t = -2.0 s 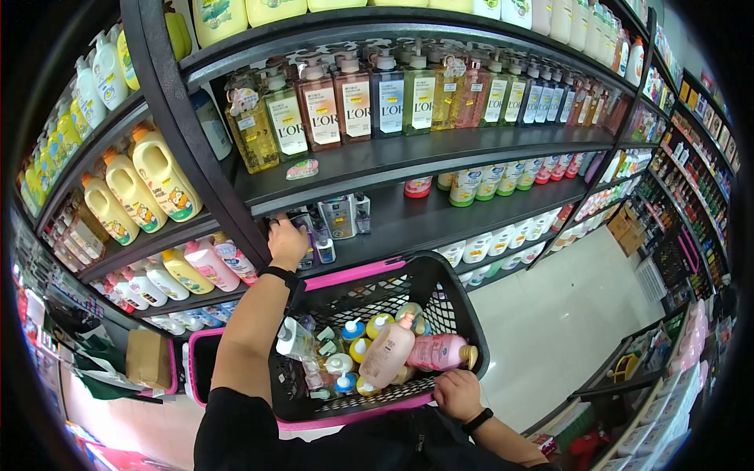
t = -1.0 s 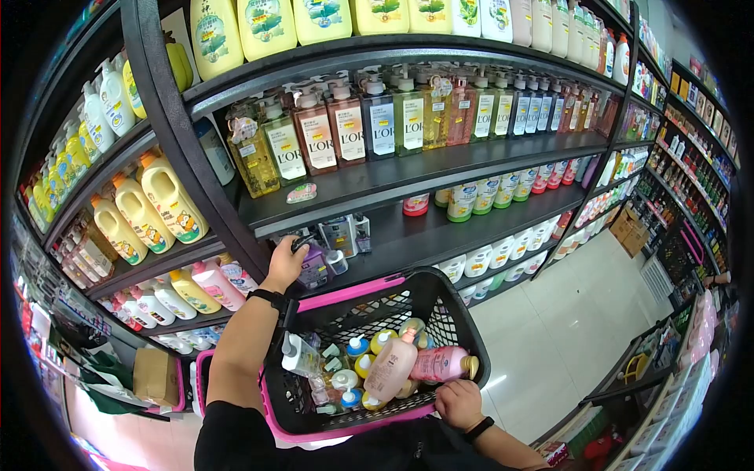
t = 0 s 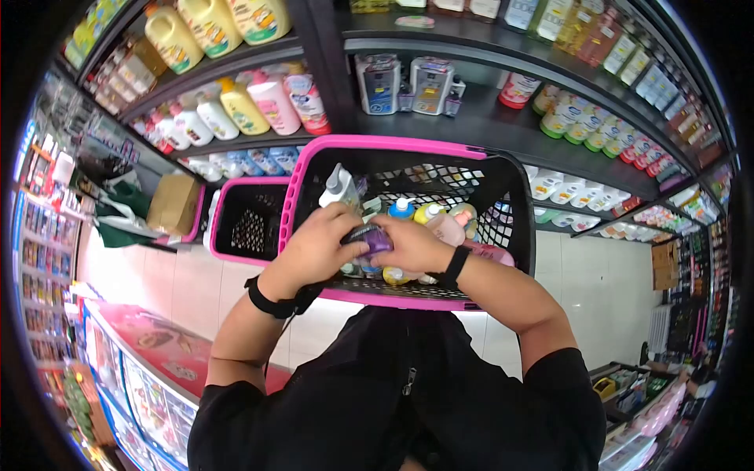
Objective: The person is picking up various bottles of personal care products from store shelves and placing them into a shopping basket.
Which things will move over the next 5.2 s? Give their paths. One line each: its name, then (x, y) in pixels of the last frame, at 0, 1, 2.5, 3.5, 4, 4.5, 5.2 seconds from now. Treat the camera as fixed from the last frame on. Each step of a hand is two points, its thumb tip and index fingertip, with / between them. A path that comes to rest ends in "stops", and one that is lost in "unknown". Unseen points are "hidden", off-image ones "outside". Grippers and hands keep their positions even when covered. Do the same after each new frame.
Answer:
purple pump bottle pack: (370, 240) (334, 237) (322, 238) (324, 238) (324, 237) (325, 236) (334, 239)
left hand: (363, 247)/(364, 223) (325, 242)/(315, 232) (316, 256)/(305, 219) (316, 254)/(310, 223) (316, 254)/(309, 223) (317, 254)/(313, 220) (325, 239)/(317, 227)
right hand: (374, 263)/(370, 224) (342, 247)/(339, 222) (440, 276)/(445, 267) (443, 276)/(445, 273) (443, 277)/(446, 275) (440, 276)/(444, 274) (434, 282)/(440, 275)

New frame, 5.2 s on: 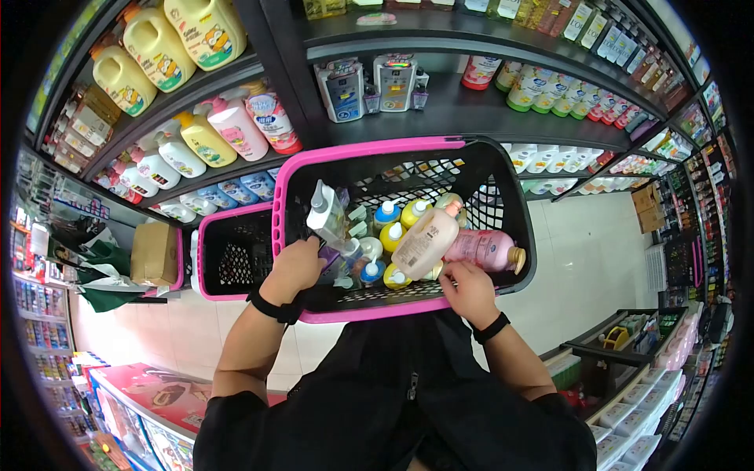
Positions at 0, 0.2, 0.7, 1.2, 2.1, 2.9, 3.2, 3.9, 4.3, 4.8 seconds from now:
purple pump bottle pack: (331, 259) (330, 263) (414, 243) (444, 246) (397, 156) (366, 103) (361, 109) (364, 107) (353, 107) (352, 109)
left hand: (323, 262)/(311, 251) (324, 262)/(314, 252) (430, 247)/(420, 226) (458, 240)/(445, 211) (382, 184)/(367, 146) (365, 118)/(353, 101) (364, 122)/(355, 106) (367, 84)/(348, 65) (348, 81)/(347, 64) (341, 89)/(348, 62)
right hand: (443, 280)/(448, 271) (441, 295)/(439, 278) (428, 265)/(419, 214) (455, 269)/(454, 236) (466, 265)/(477, 236) (473, 274)/(479, 261) (475, 274)/(481, 262) (477, 277)/(481, 270) stops

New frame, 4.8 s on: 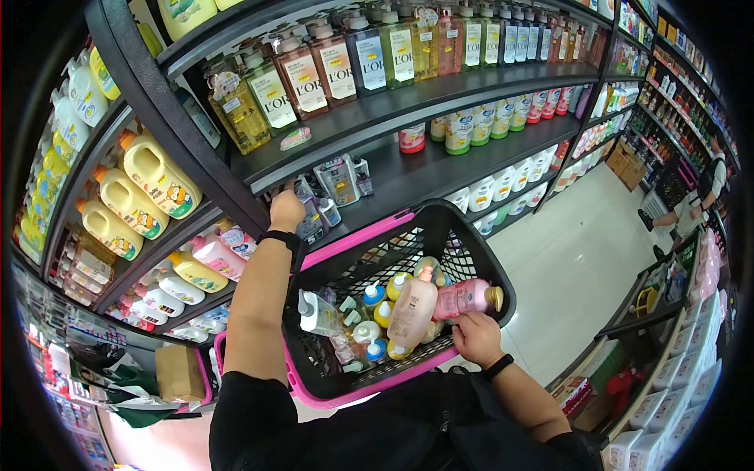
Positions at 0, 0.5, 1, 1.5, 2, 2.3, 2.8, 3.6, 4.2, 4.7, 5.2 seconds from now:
white pump bottle pack with grey pump: (318, 316) (318, 316) (318, 314) (321, 313) (340, 302) (427, 287) (443, 261) (432, 277) (364, 183) (350, 196) (350, 195)
left hand: (293, 204)/(291, 177) (331, 232)/(318, 201) (318, 311)/(300, 284) (320, 309)/(302, 282) (330, 308)/(316, 279) (426, 301)/(415, 262) (459, 271)/(412, 212) (446, 300)/(419, 276) (370, 367)/(352, 356) (370, 364)/(359, 363) (370, 364)/(359, 361)
right hand: (456, 329)/(457, 323) (456, 328)/(457, 323) (455, 327)/(456, 325) (454, 329)/(456, 326) (453, 295)/(444, 273) (445, 292)/(420, 243) (461, 276)/(438, 253) (452, 264)/(427, 248) (373, 189)/(368, 161) (354, 191)/(351, 177) (355, 186)/(351, 171)

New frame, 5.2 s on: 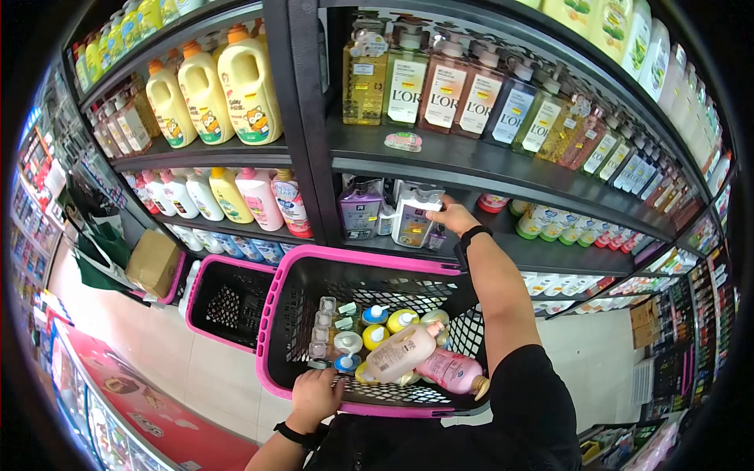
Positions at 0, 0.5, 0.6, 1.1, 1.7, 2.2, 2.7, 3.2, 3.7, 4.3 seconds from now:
large pale peach pump bottle: (402, 352) (402, 352) (402, 352) (402, 352) (417, 346) (412, 348) (445, 345) (495, 420) (588, 402) (626, 369)
left hand: (342, 382)/(334, 374) (341, 380)/(333, 374) (341, 380)/(333, 374) (394, 376)/(386, 357) (431, 363)/(425, 322) (428, 356)/(420, 317) (442, 355)/(449, 304) (482, 451)/(512, 367) (592, 413)/(600, 368) (606, 387)/(614, 361)
right hand: (426, 215)/(429, 198) (459, 259)/(459, 239) (473, 297)/(469, 276) (495, 388)/(493, 369) (503, 402)/(504, 383) (503, 402)/(504, 386) (500, 399)/(502, 384) (520, 404)/(506, 383) (593, 394)/(589, 381) (638, 370)/(636, 362)

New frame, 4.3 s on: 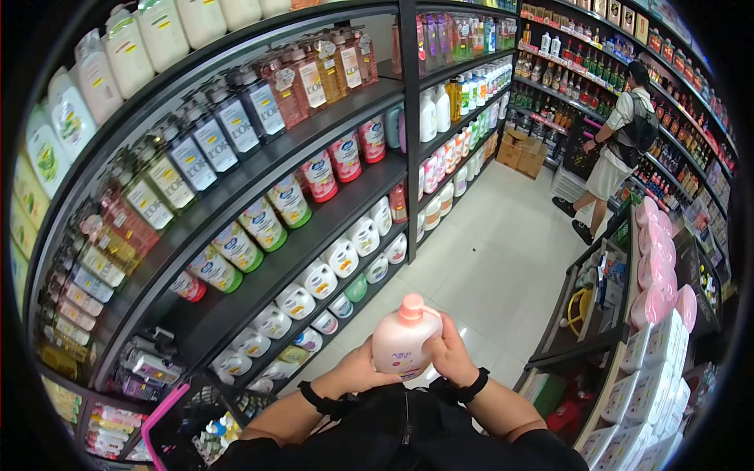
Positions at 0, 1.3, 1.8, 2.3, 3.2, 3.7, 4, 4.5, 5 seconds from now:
large pale peach pump bottle: (405, 341) (372, 149) (385, 145) (393, 146) stops
left hand: (397, 380)/(392, 334) (379, 177)/(367, 161) (390, 163)/(382, 156) (396, 164)/(382, 157) (392, 370)/(391, 383) (465, 404)/(471, 410) (406, 432)/(412, 437) outside outside
right hand: (427, 331)/(420, 317) (381, 148)/(375, 144) (407, 167)/(403, 162) (516, 261)/(518, 263) (445, 250)/(446, 249) (356, 314)/(355, 312) (259, 394)/(252, 396) (256, 457)/(255, 456) (245, 458)/(245, 457)

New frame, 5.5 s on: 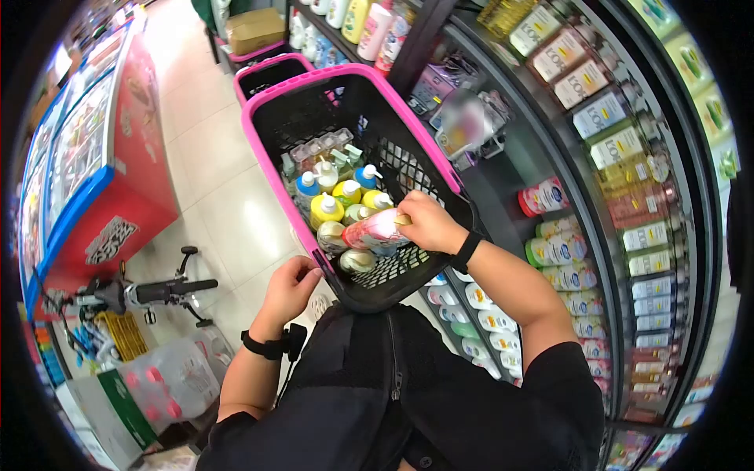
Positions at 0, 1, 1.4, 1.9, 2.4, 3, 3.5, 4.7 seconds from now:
pink bottle with gold pump: (376, 231) (544, 375) (545, 416) (555, 404) (573, 381) (563, 378) (568, 375) (581, 382)
left hand: (319, 271)/(315, 273) (545, 405)/(565, 366) (543, 433)/(560, 413) (542, 414)/(556, 401) (567, 387)/(574, 381) (562, 384)/(568, 378) (563, 388)/(573, 376) (326, 373)/(314, 371)
right hand: (403, 225)/(402, 217) (562, 405)/(578, 383) (547, 431)/(559, 419) (565, 416)/(571, 410) (583, 390)/(594, 382) (535, 412)/(538, 409) (448, 459)/(444, 461) (457, 400)/(457, 396)

